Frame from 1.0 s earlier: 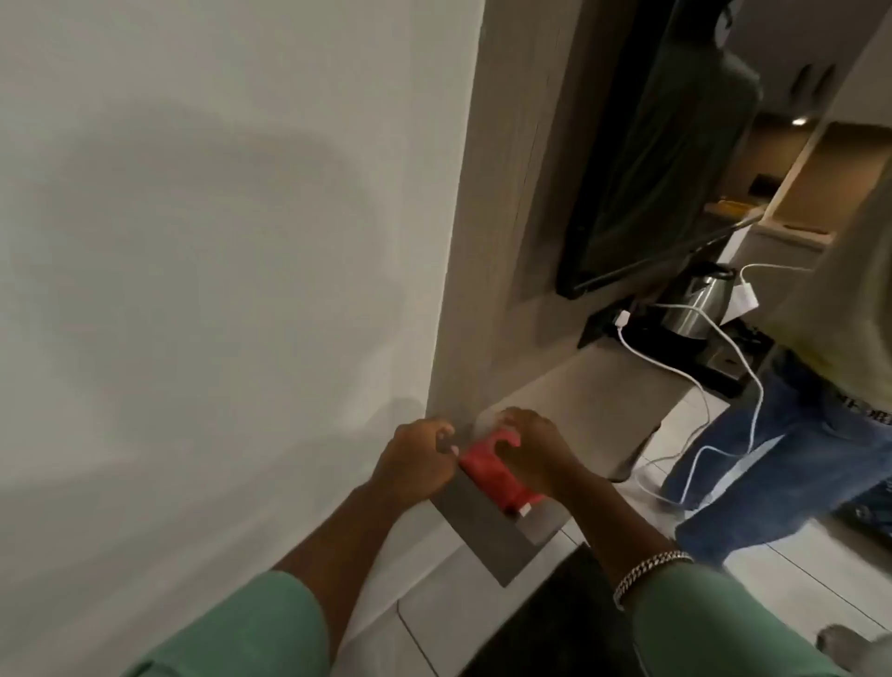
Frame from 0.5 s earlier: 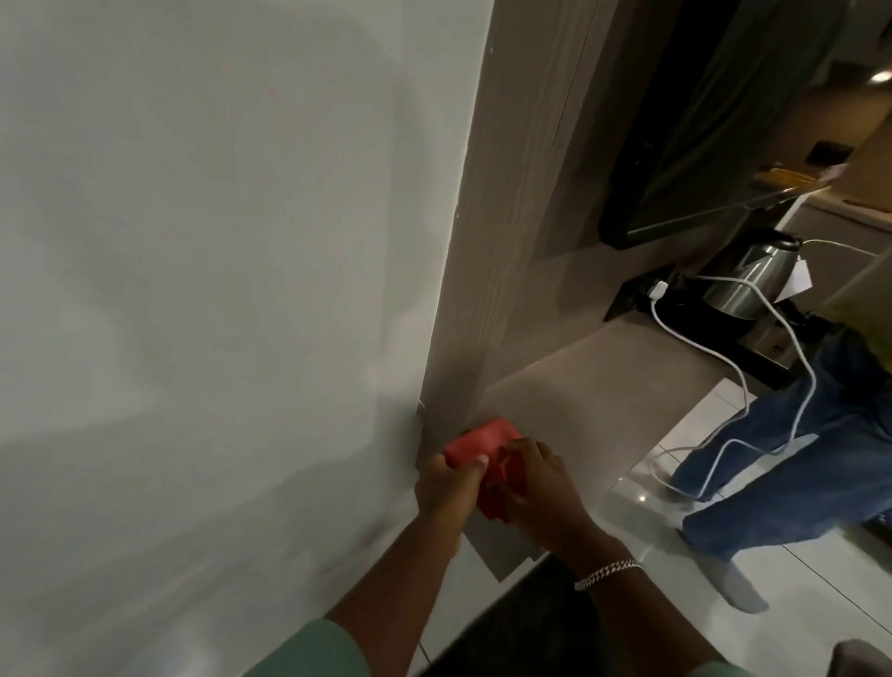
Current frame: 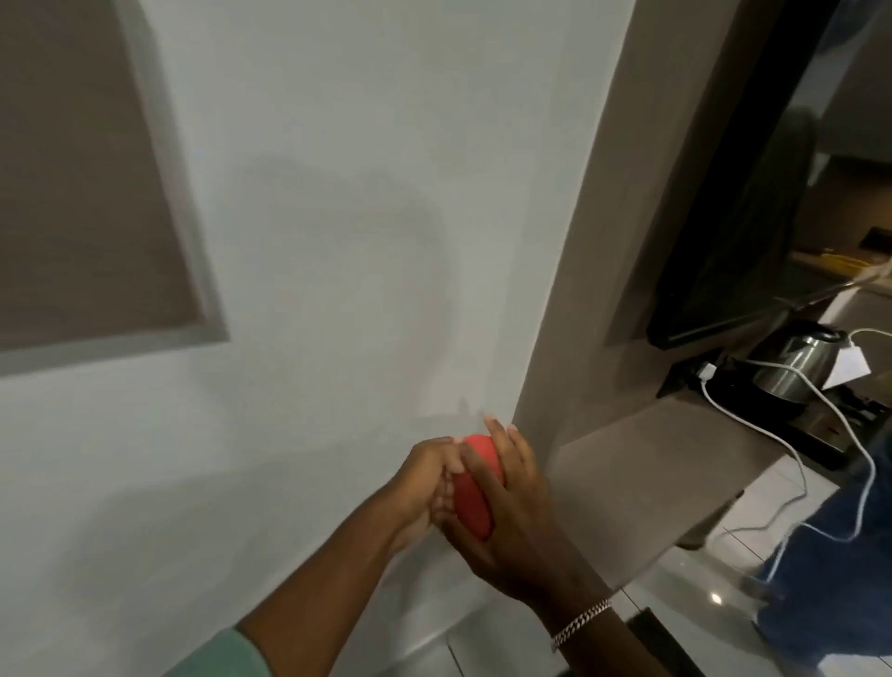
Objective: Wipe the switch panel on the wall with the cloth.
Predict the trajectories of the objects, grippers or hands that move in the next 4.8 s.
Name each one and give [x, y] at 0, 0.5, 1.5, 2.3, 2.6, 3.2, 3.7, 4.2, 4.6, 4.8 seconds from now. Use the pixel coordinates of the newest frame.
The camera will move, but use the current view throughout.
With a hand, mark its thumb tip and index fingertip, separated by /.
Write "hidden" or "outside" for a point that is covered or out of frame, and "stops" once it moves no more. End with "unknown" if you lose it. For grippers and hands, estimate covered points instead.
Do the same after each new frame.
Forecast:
red folded cloth: [477, 483] outside outside outside outside outside outside outside outside outside
left hand: [462, 468]/[481, 470] outside unknown
right hand: [441, 507]/[457, 442] outside outside outside outside outside outside outside outside outside

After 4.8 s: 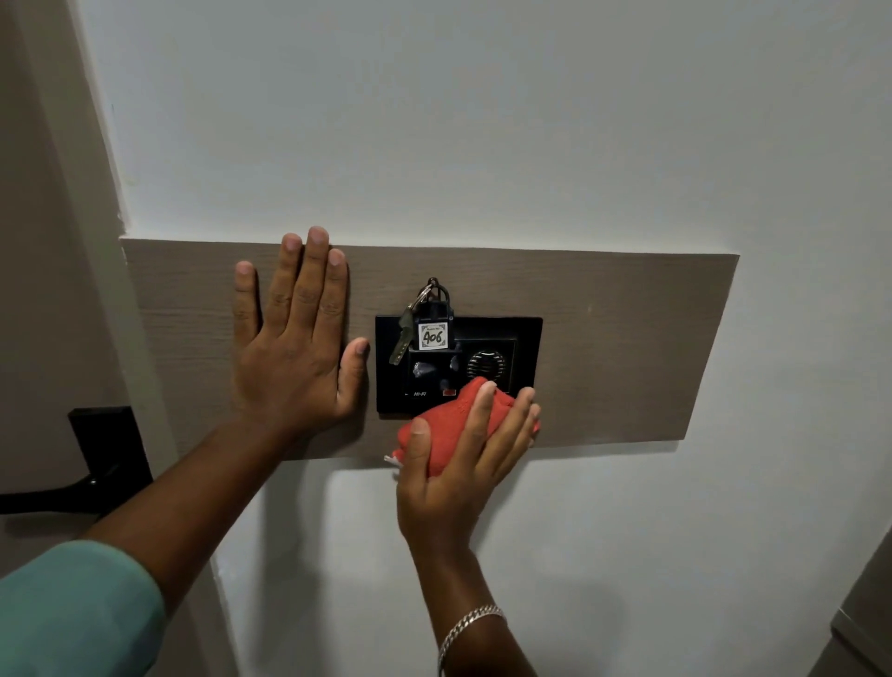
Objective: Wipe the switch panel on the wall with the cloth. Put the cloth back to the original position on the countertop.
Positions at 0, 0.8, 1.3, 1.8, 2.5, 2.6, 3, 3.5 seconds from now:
red folded cloth: [460, 426] [447, 365] [470, 387] [481, 375] [689, 422] [744, 440] outside outside
left hand: [358, 328]/[328, 245] [356, 328]/[329, 247] [359, 329]/[328, 246] [397, 348]/[382, 255] [628, 422]/[657, 403] [666, 439]/[703, 417] outside/[879, 576] outside
right hand: [421, 418]/[488, 378] [397, 381]/[429, 319] [440, 386]/[479, 326] [462, 374]/[495, 314] [628, 446]/[716, 360] [673, 462]/[718, 392] outside outside

